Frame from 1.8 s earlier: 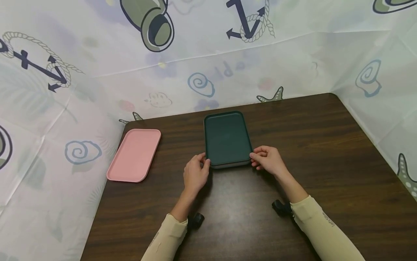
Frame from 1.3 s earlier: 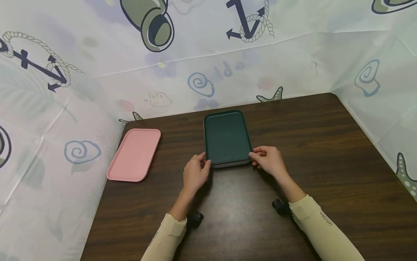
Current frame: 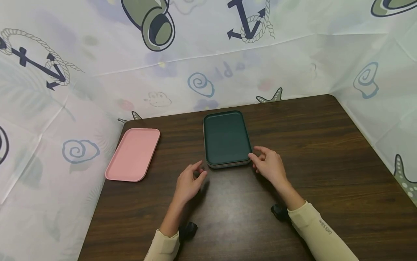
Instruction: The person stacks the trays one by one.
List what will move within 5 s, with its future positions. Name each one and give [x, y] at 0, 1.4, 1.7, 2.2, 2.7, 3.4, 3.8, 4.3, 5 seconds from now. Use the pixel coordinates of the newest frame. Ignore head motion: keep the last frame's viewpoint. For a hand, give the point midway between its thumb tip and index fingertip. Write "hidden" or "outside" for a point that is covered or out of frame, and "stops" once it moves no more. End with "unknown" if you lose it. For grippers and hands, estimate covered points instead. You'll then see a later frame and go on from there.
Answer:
pink tray: [133, 154] [133, 154] [133, 154] [133, 154] [134, 153] [137, 157] [143, 158] [148, 159] [147, 161]
left hand: [199, 166] [104, 183] [96, 178] [99, 176] [102, 175] [109, 182] [120, 184] [128, 184] [130, 188]
right hand: [244, 151] [177, 181] [169, 179] [165, 176] [166, 173] [164, 173] [163, 170] [162, 169] [166, 171]

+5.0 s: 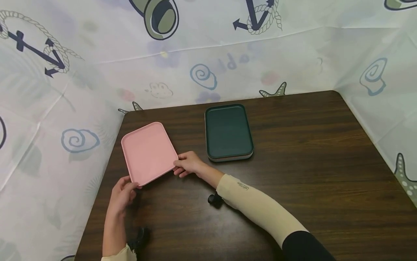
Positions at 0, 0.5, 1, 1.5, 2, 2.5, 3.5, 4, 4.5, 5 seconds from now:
pink tray: [149, 154] [147, 153] [169, 148] [203, 150] [230, 163] [230, 160] [227, 143] [227, 136] [227, 132] [226, 129]
left hand: [131, 179] [130, 183] [153, 179] [181, 182] [203, 190] [205, 186] [201, 165] [201, 157] [201, 152] [202, 148]
right hand: [167, 163] [170, 162] [194, 159] [227, 170] [251, 188] [251, 185] [246, 165] [245, 158] [245, 151] [244, 147]

